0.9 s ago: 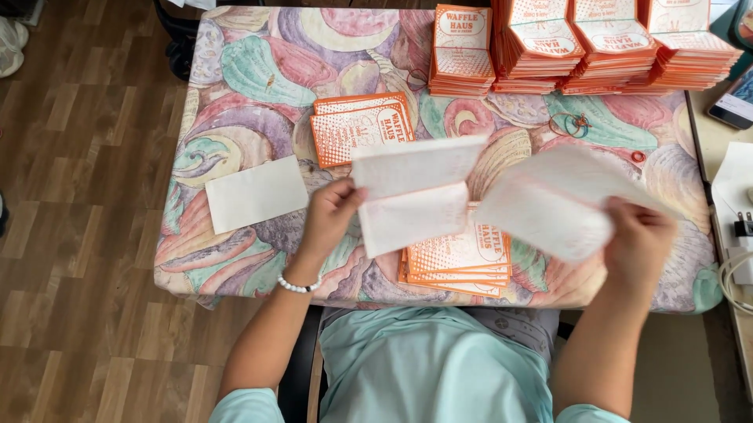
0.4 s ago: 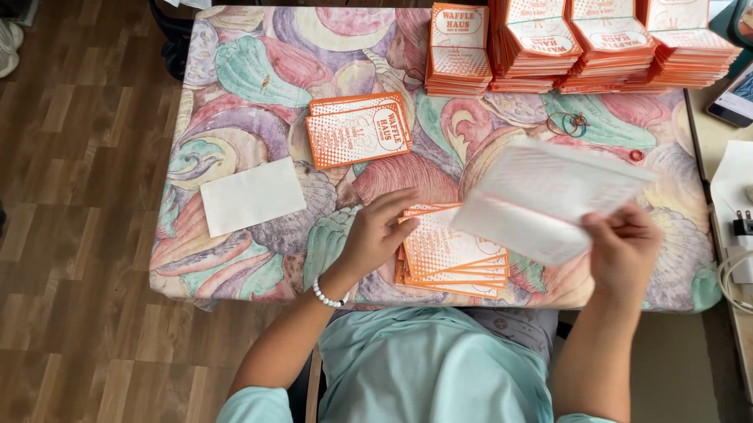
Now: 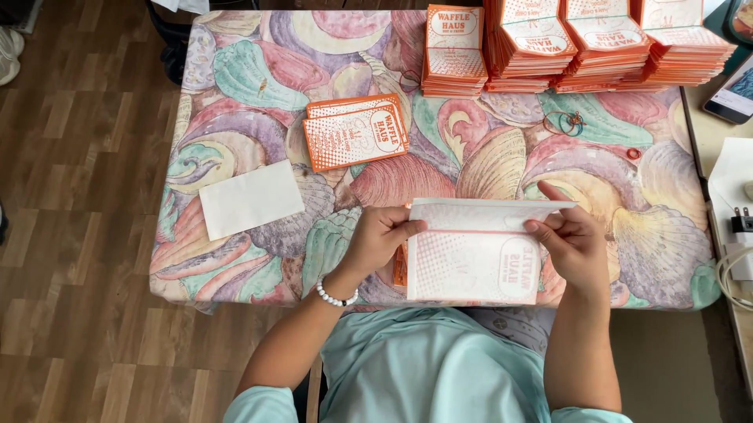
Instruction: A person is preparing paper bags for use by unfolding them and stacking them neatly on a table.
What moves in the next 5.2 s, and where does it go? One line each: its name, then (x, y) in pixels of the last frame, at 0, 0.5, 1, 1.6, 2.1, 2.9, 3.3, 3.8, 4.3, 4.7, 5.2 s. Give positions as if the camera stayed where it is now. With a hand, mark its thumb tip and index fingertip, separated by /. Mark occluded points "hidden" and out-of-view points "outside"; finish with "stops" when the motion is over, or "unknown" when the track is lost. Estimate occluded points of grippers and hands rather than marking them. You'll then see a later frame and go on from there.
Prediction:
orange and white paper bag: (476, 244) (425, 253) (446, 247) (436, 242) (436, 242) hidden hidden hidden hidden hidden hidden
orange and white paper bag: (479, 244) (507, 248) (574, 211) (512, 198) (458, 272) (458, 272) (458, 272) (458, 272) hidden hidden hidden
orange and white paper bag: hidden hidden hidden (359, 135) (383, 180) (449, 175) (456, 200) (405, 197) (458, 251) (453, 292) hidden
orange and white paper bag: hidden hidden hidden (359, 135) (383, 180) (447, 177) (462, 199) (552, 230) (576, 197) (482, 221) (362, 128)
orange and white paper bag: hidden hidden hidden (359, 135) (383, 180) (449, 175) (463, 197) (551, 230) (576, 196) (479, 218) (480, 246)
left hand: (425, 220)/(426, 231) (405, 226)/(414, 217) (383, 229)/(416, 221) (336, 162)/(347, 150) (361, 169)/(356, 156) (392, 177)/(397, 174) (394, 181)/(402, 188) (353, 198)/(354, 193) (400, 235)/(422, 218) (426, 217)/(418, 176) (324, 158)/(316, 150)
right hand: (532, 226)/(539, 191) (572, 233)/(575, 195) (622, 209)/(626, 198) (552, 210)/(551, 192) (528, 231)/(495, 214) (478, 185)/(492, 167) (501, 189)/(507, 199) (594, 232)/(584, 207) (601, 205)/(606, 200) (520, 217)/(524, 193) (522, 233)/(521, 225)

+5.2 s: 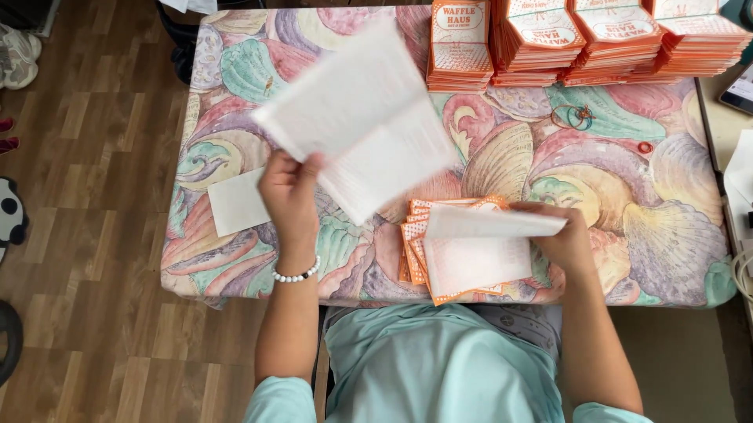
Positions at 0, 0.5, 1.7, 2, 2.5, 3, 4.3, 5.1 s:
orange and white paper bag: (359, 127) (461, 254) (455, 276) (455, 276) hidden hidden hidden hidden
orange and white paper bag: (485, 244) (502, 243) (485, 227) hidden hidden hidden hidden hidden
orange and white paper bag: hidden hidden (432, 196) (443, 216) (429, 229) (471, 259) (469, 268) (481, 284)
orange and white paper bag: hidden hidden (433, 196) (448, 215) (483, 222) (649, 184) (571, 180) (570, 179)
left hand: (326, 157)/(318, 149) (420, 233)/(436, 239) (395, 194)/(393, 177) (373, 246)/(400, 179) (393, 209)/(389, 223) (418, 249)/(436, 243) (420, 236)/(428, 221) (437, 269)/(411, 193)
right hand: (527, 231)/(526, 222) (507, 239)/(488, 231) (472, 195)/(482, 168) (479, 200)/(488, 190) (513, 201)/(523, 203) (710, 190)/(720, 173) (645, 219)/(613, 182) (471, 264)/(468, 211)

